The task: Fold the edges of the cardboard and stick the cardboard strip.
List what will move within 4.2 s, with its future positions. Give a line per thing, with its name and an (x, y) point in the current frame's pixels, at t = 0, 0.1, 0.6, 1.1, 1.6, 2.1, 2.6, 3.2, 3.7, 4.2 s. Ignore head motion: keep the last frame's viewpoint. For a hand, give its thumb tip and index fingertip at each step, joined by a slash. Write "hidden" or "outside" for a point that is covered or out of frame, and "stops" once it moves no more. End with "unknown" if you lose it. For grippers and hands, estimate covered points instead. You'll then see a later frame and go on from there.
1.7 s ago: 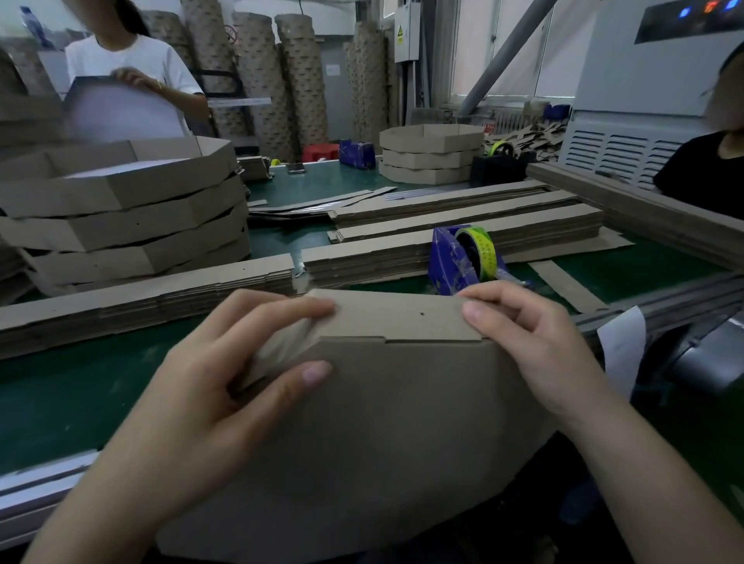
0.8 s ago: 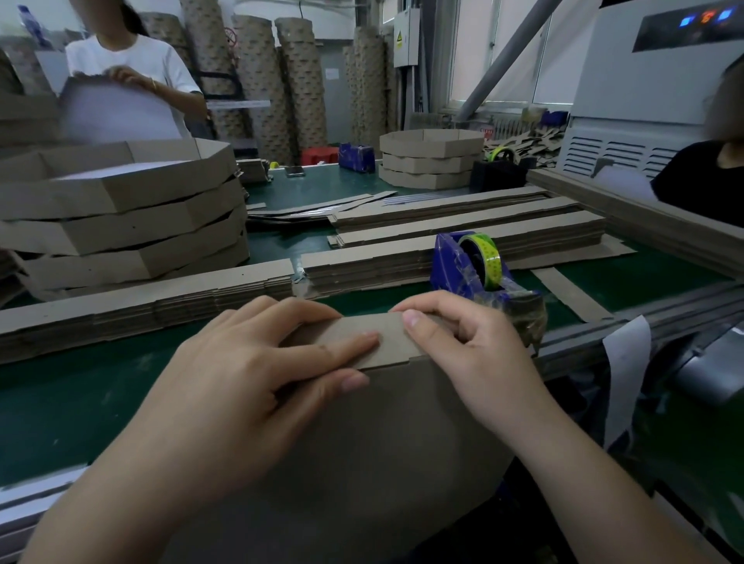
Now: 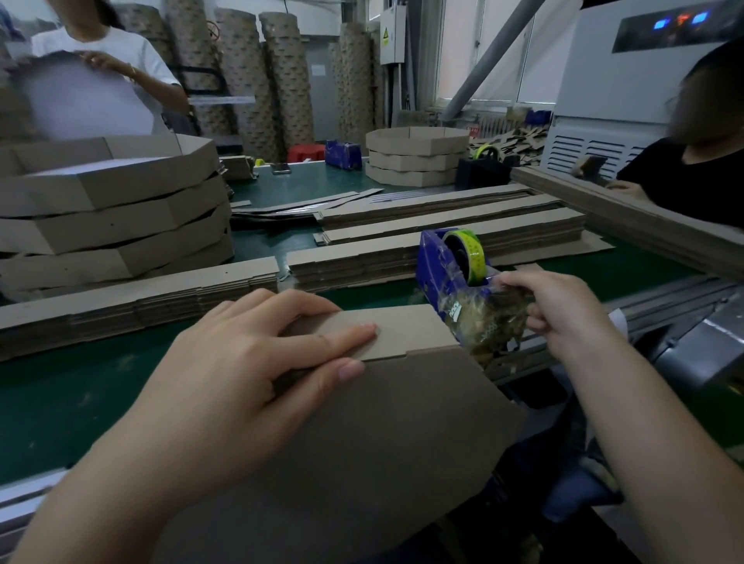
octagonal cardboard tray: (337, 448) (337, 447) (333, 441) (327, 444) (317, 446) (311, 453) (302, 448) (318, 414) (313, 352) (307, 364)
piece of clear tape: hidden hidden (513, 319) (387, 350) (362, 335) (353, 356) (335, 346) (312, 345) (306, 343) (300, 341)
left hand: (352, 359)/(379, 328) (353, 359)/(380, 328) (348, 353)/(375, 323) (346, 359)/(357, 334) (341, 367)/(351, 342) (355, 355)/(365, 356) (361, 354)/(346, 353) (357, 366)/(344, 352) (329, 357)/(345, 343) (336, 360)/(341, 347)
right hand: (495, 277)/(495, 286) (495, 272)/(502, 279) (530, 310)/(522, 327) (403, 365)/(386, 359) (363, 360)/(348, 385) (337, 391)/(331, 392) (456, 395)/(373, 426) (481, 159)/(436, 190) (333, 263)/(336, 239) (331, 257)/(332, 234)

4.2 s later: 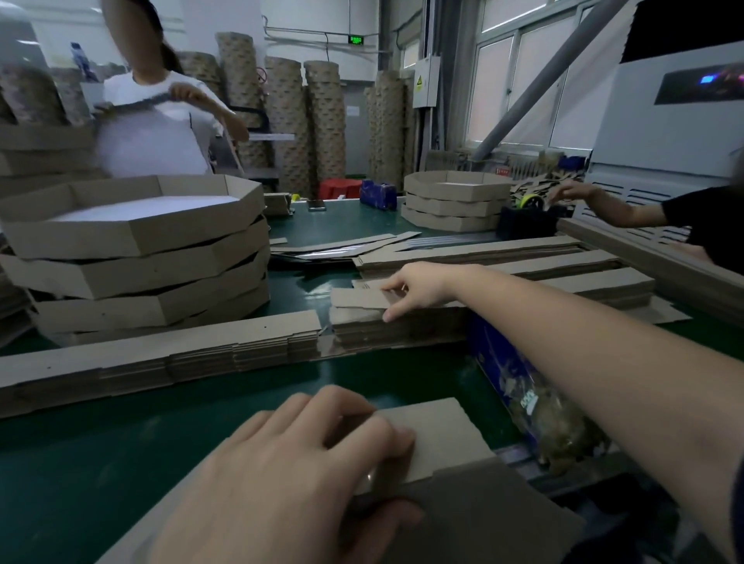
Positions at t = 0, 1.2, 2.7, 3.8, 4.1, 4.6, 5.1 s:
octagonal cardboard tray: (389, 512) outside outside outside outside outside outside
long cardboard strip: (488, 293) outside (600, 481) (681, 497) (683, 496) (669, 481) (681, 495)
piece of clear tape: (378, 474) (375, 501) hidden hidden hidden hidden hidden
left hand: (436, 525)/(426, 481) outside/(416, 460) outside/(443, 494) (581, 552)/(572, 458) (559, 538)/(556, 463) (563, 536)/(559, 462) (580, 556)/(577, 477)
right hand: (378, 316)/(377, 287) (697, 76)/(684, 9) (623, 562)/(537, 399) (566, 443)/(521, 416) (566, 443)/(528, 417) (632, 351)/(612, 368) (571, 368)/(572, 370)

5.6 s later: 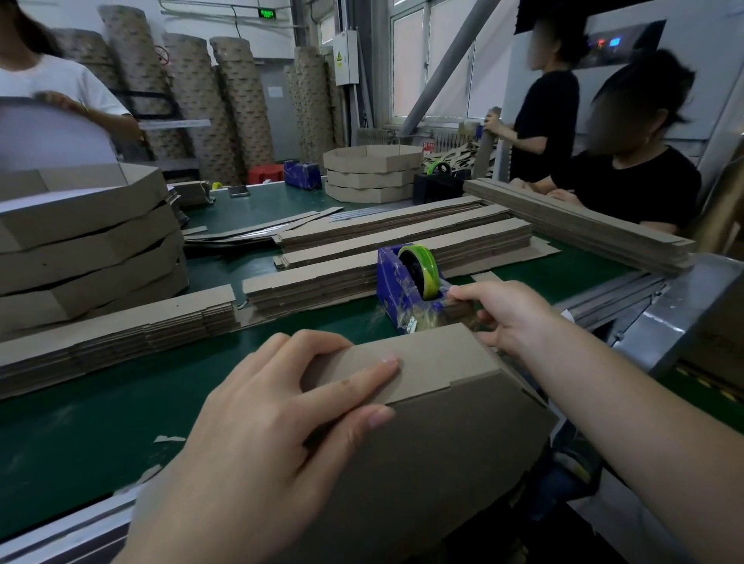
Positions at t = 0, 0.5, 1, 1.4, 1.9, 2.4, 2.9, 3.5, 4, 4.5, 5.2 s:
octagonal cardboard tray: (366, 465) (361, 468) (362, 472) (357, 464) (354, 467) (360, 470) (365, 470) (380, 467) (363, 438) (343, 419) (327, 430)
long cardboard strip: (459, 349) (454, 349) (458, 346) (451, 337) (451, 336) (448, 336) (445, 336) (451, 343) (451, 337) (450, 320) (438, 347)
piece of clear tape: hidden hidden (475, 331) (460, 316) (406, 365) (408, 372) (409, 370) hidden hidden hidden hidden
left hand: (381, 399)/(398, 354) (378, 395)/(393, 354) (384, 396)/(396, 364) (382, 382)/(386, 366) (384, 387)/(386, 362) (399, 374)/(415, 363) (421, 364)/(397, 379) (430, 408)/(414, 345) (382, 423)/(338, 313) (357, 393)/(323, 299) (369, 397)/(333, 314)
right hand: (447, 295)/(458, 296) (460, 301)/(465, 300) (479, 334)/(493, 349) (476, 317)/(462, 318) (418, 381)/(397, 407) (421, 393)/(392, 410) (415, 386)/(404, 425) (418, 321)/(402, 325) (464, 311)/(441, 315) (469, 264)/(458, 279) (444, 281)/(455, 286)

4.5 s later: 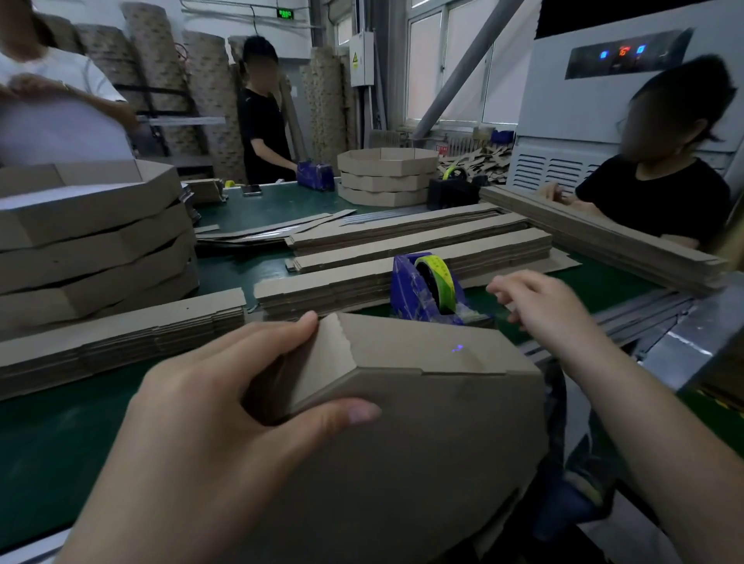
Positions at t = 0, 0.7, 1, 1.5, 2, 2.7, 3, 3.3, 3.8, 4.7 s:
octagonal cardboard tray: (366, 459) (345, 464) (346, 468) (352, 470) (351, 475) (357, 478) (347, 481) (353, 471) (350, 472) (337, 460)
long cardboard strip: (488, 352) (469, 378) (470, 378) (480, 383) (481, 389) (486, 395) (478, 395) (482, 385) (474, 384) (461, 377)
piece of clear tape: hidden hidden (489, 329) (472, 321) (391, 364) (391, 387) (383, 381) (380, 380) (376, 382) (365, 378)
left hand: (385, 434)/(344, 318) (394, 434)/(353, 332) (396, 428)/(350, 332) (396, 420)/(369, 335) (395, 425)/(370, 333) (402, 426)/(384, 410) (391, 420)/(371, 404) (397, 412)/(365, 408) (398, 419)/(363, 408) (387, 407)/(353, 402)
right hand: (492, 278)/(480, 294) (465, 294)/(476, 301) (497, 326)/(512, 336) (468, 318)/(479, 338) (381, 368)/(413, 385) (399, 378)/(438, 402) (405, 378)/(476, 399) (456, 333)/(483, 356) (463, 296)/(464, 320) (450, 284)/(461, 311)

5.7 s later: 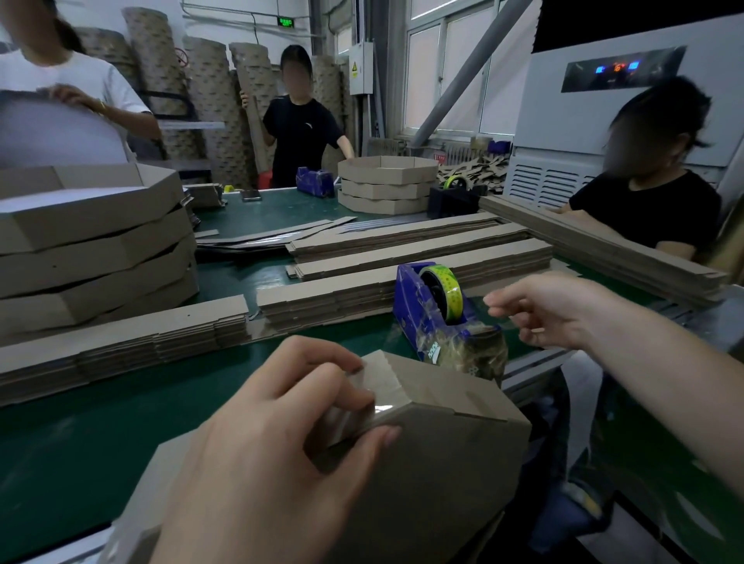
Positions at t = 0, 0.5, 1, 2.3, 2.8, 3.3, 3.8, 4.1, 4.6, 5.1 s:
octagonal cardboard tray: (360, 488) (356, 487) (364, 493) (367, 492) (372, 498) (355, 501) (372, 480) (399, 466) (382, 475) (384, 472)
long cardboard strip: (486, 400) (484, 399) (490, 402) (488, 406) (493, 411) (477, 407) (459, 328) (422, 310) (385, 350) (436, 364)
piece of clear tape: (385, 400) (384, 400) (392, 402) (386, 414) (395, 423) (375, 408) (264, 397) hidden hidden hidden
piece of clear tape: hidden hidden (494, 345) (400, 367) (395, 376) (377, 375) hidden hidden hidden hidden
left hand: (410, 441)/(374, 429) (418, 429)/(370, 426) (427, 433)/(380, 424) (426, 445)/(370, 411) (428, 467)/(413, 402) (409, 443)/(384, 359) (294, 456)/(255, 348) (259, 492)/(221, 418) (306, 423)/(296, 366) (410, 395)/(427, 368)
right hand: (481, 309)/(484, 309) (483, 300)/(481, 303) (501, 346)/(511, 365) (417, 372)/(423, 366) (417, 382)/(424, 375) (399, 393)/(389, 378) (497, 404)/(460, 317) (488, 369)/(454, 297) (425, 408)/(397, 323) (499, 265)/(463, 285)

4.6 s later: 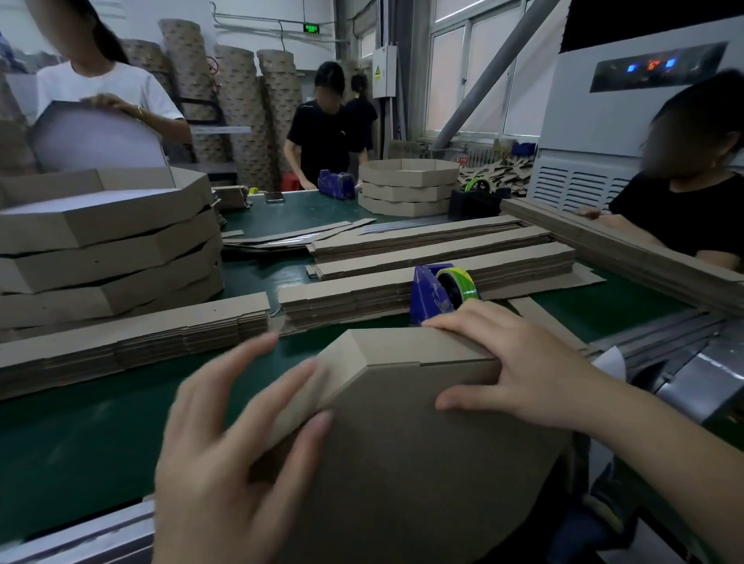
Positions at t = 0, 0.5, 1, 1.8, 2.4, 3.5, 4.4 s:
octagonal cardboard tray: (395, 465) (398, 461) (385, 468) (380, 470) (387, 471) (377, 474) (399, 467)
long cardboard strip: (401, 347) (450, 361) (440, 364) (435, 364) (441, 360) (413, 360) (406, 369)
piece of clear tape: hidden hidden hidden (514, 355) (446, 364) (389, 376) hidden
left hand: (325, 411)/(317, 358) (424, 389)/(442, 365) (407, 394)/(423, 369) (402, 395)/(417, 369) (407, 393)/(419, 379) (419, 401)/(398, 388) (372, 435)/(383, 361)
right hand: (439, 403)/(413, 321) (516, 267)/(480, 286) (492, 308)/(490, 329) (519, 352)/(547, 377) (453, 395)/(423, 409) (482, 354)/(475, 401) (472, 330)/(465, 354)

